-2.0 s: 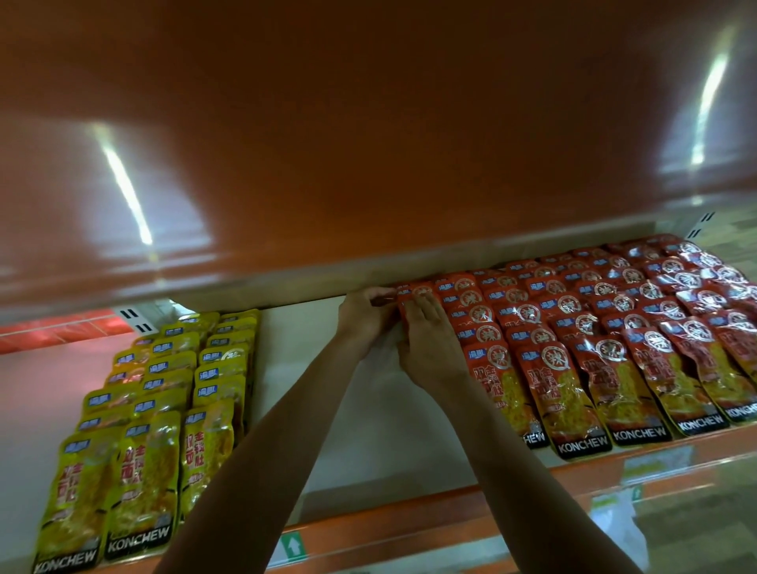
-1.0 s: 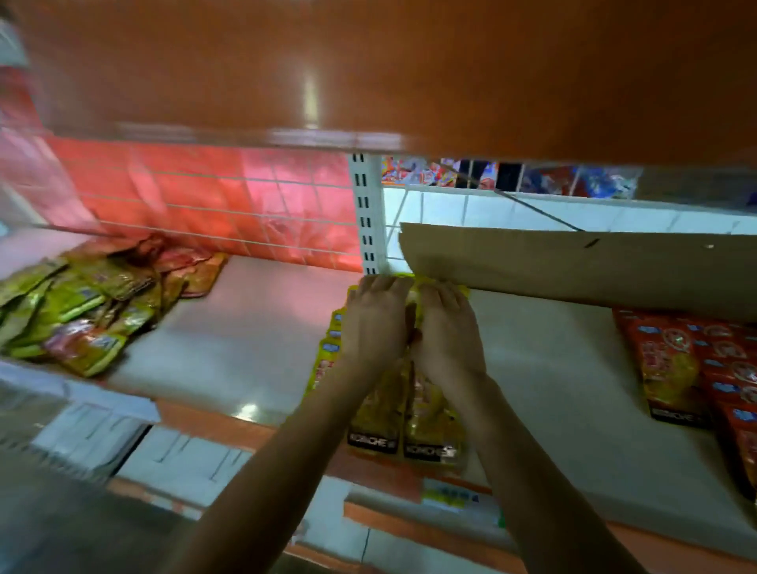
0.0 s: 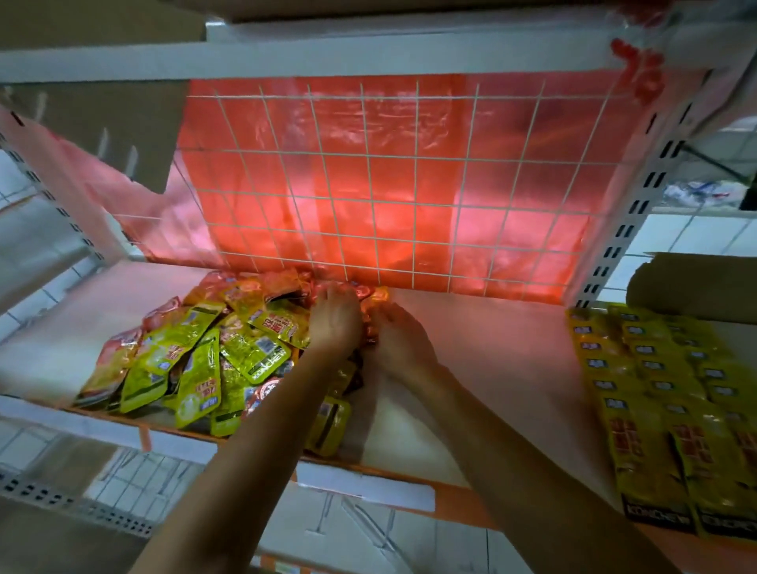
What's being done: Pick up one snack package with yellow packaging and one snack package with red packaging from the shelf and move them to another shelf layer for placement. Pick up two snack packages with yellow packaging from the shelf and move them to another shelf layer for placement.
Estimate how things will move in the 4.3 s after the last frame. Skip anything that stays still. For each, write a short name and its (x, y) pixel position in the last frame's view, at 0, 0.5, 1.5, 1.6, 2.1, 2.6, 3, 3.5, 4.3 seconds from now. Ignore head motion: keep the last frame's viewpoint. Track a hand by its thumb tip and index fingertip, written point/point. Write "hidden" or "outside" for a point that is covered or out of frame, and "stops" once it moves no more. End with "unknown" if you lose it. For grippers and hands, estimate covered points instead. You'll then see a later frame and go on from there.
red snack package: (352, 292) (354, 292) (458, 324) (461, 326) (502, 320) (630, 331) (674, 338) (700, 346) (712, 363)
yellow snack package: (375, 302) (375, 302) (416, 315) (415, 314) (449, 299) (517, 318) (534, 300) (531, 318) (563, 315)
left hand: (347, 304)/(343, 286) (351, 297)/(349, 292) (420, 311)/(420, 307) (424, 319)/(407, 309) (435, 306)/(430, 307) (506, 321)/(511, 314) (563, 309)/(554, 317) (546, 317)/(531, 310) (572, 313)/(548, 307)
right hand: (363, 341)/(365, 307) (372, 326)/(373, 309) (464, 323)/(477, 305) (470, 322)/(482, 307) (513, 326)/(525, 302) (647, 329)/(653, 315) (690, 346)/(695, 322) (726, 347)/(725, 325) (750, 360)/(746, 338)

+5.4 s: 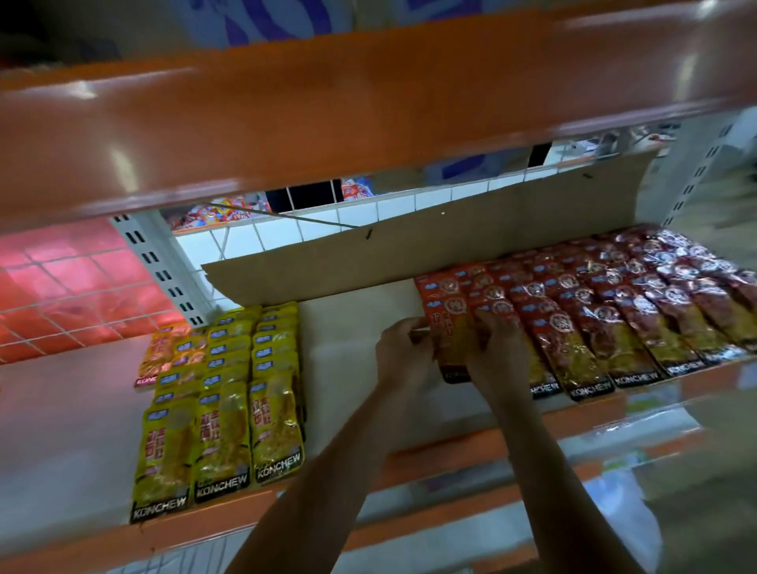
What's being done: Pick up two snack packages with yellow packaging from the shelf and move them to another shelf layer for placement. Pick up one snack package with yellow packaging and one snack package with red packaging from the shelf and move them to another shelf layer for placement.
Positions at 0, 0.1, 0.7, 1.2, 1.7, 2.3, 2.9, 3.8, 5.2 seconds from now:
red snack package: (452, 338) (454, 339) (460, 334) (459, 334) (452, 314) (452, 314) hidden hidden hidden
yellow snack package: outside outside outside outside outside outside outside outside (131, 370)
yellow snack package: outside outside outside outside outside outside hidden hidden (151, 373)
left hand: (434, 330)/(436, 322) (434, 330)/(433, 321) (444, 325)/(438, 319) (444, 323)/(432, 315) (412, 325)/(404, 309) (174, 373)/(165, 350) outside outside (114, 367)/(111, 373)
right hand: (466, 326)/(472, 316) (479, 327)/(482, 314) (489, 337)/(491, 316) (490, 337)/(492, 315) (435, 337)/(435, 313) (190, 378)/(186, 348) outside outside (176, 330)/(184, 332)

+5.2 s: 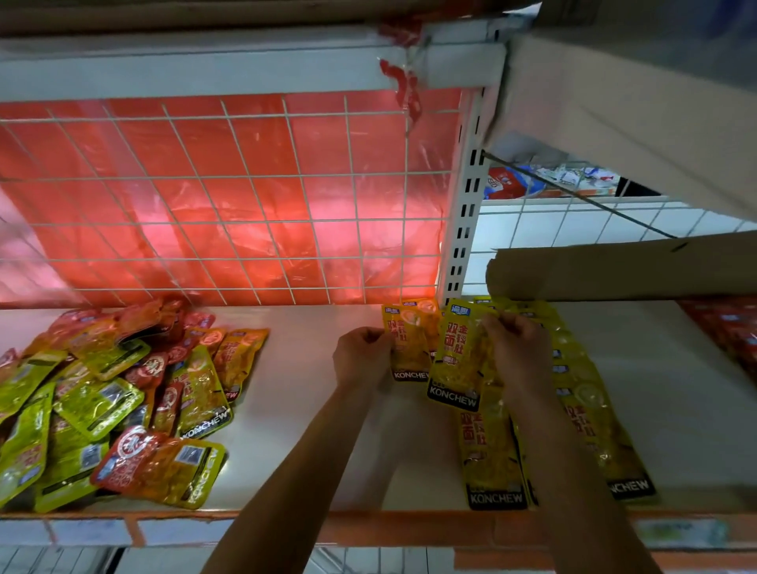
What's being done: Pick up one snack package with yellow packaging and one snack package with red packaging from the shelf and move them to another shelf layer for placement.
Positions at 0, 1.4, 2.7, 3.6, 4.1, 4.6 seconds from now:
yellow snack package: (406, 341) hidden (418, 311) stops
yellow snack package: (459, 353) (429, 346) (416, 356) (424, 347) stops
yellow snack package: (98, 406) (98, 406) (98, 406) (98, 406) (98, 406) (76, 384)
left hand: (388, 334)/(392, 340) (419, 325)/(421, 324) (419, 330)/(397, 318) (330, 346)/(324, 328) (172, 397)/(143, 386) (156, 385)/(95, 397)
right hand: (481, 313)/(483, 316) (455, 311)/(454, 306) (417, 340)/(407, 334) (341, 362)/(333, 339) (227, 400)/(227, 375) (119, 494)/(159, 433)

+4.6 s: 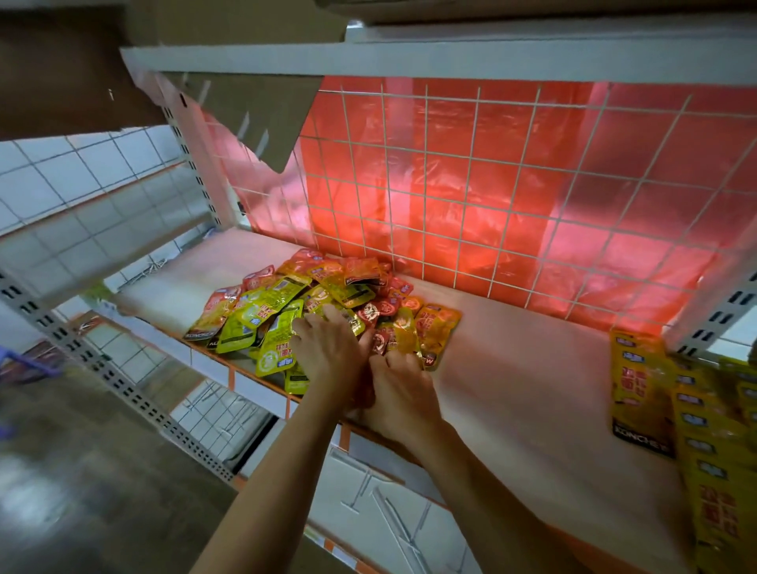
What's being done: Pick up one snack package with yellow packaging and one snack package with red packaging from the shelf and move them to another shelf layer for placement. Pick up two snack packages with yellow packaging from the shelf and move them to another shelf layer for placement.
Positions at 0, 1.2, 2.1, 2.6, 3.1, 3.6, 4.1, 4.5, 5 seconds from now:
yellow snack package: (322, 305) (466, 315) (632, 405) (644, 421) stops
red snack package: (364, 396) (515, 385) outside outside outside outside outside outside outside
left hand: (372, 327)/(330, 320) (437, 316)/(425, 287) (613, 407)/(617, 404) (624, 400)/(604, 395) (697, 393)/(678, 380) outside outside outside outside
right hand: (341, 404)/(370, 368) (526, 362)/(520, 349) outside outside outside outside outside outside outside

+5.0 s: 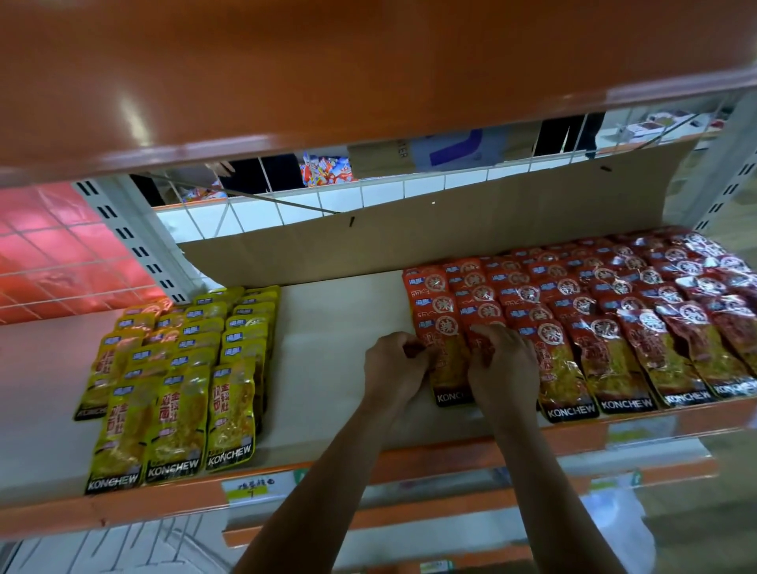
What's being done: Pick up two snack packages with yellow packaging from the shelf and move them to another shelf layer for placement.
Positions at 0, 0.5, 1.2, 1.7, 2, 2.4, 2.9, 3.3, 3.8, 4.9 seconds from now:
red snack package: (447, 359) (441, 355) (425, 363) hidden hidden hidden hidden hidden hidden hidden
yellow snack package: outside outside outside outside outside outside outside outside (12, 381) (38, 399)
yellow snack package: outside outside outside outside outside outside outside (4, 369) (89, 351) (120, 373)
left hand: (434, 343)/(426, 345) (428, 336)/(419, 334) (238, 349)/(228, 332) (3, 372)/outside outside outside outside outside (47, 368)/(47, 377) (93, 378)/(92, 379)
right hand: (477, 347)/(477, 323) (457, 340)/(452, 318) (258, 362)/(255, 336) (28, 389)/(29, 361) outside outside outside (2, 350)/(23, 348) (102, 332)/(112, 305) (135, 363)/(149, 342)

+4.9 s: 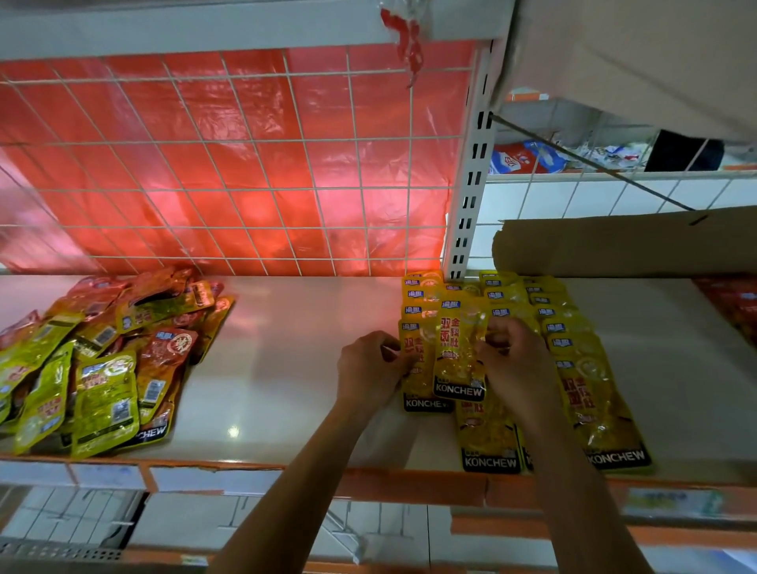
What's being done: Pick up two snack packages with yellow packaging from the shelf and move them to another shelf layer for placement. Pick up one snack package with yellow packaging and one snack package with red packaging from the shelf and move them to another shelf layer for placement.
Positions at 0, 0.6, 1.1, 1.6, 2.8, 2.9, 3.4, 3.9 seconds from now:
yellow snack package: (422, 365) (420, 320) (420, 320) (420, 320) hidden hidden hidden hidden
yellow snack package: (460, 348) (423, 370) (426, 383) stops
yellow snack package: (104, 404) (104, 404) (104, 404) (104, 404) (104, 404) (107, 375) (131, 354) (253, 351)
red snack package: (160, 368) (160, 368) (160, 368) (160, 368) (165, 362) (166, 362) (192, 349) (315, 331)
left hand: (414, 348)/(398, 347) (405, 350)/(408, 354) (411, 360)/(403, 365) (390, 346)/(378, 346) (149, 392)/(107, 379) (143, 395)/(118, 374) (134, 368)/(140, 357) (258, 357)/(252, 333)
right hand: (477, 340)/(481, 320) (460, 340)/(458, 316) (460, 345)/(461, 323) (420, 341)/(419, 320) (161, 370)/(161, 349) (161, 371)/(161, 358) (193, 349)/(193, 332) (334, 320)/(326, 299)

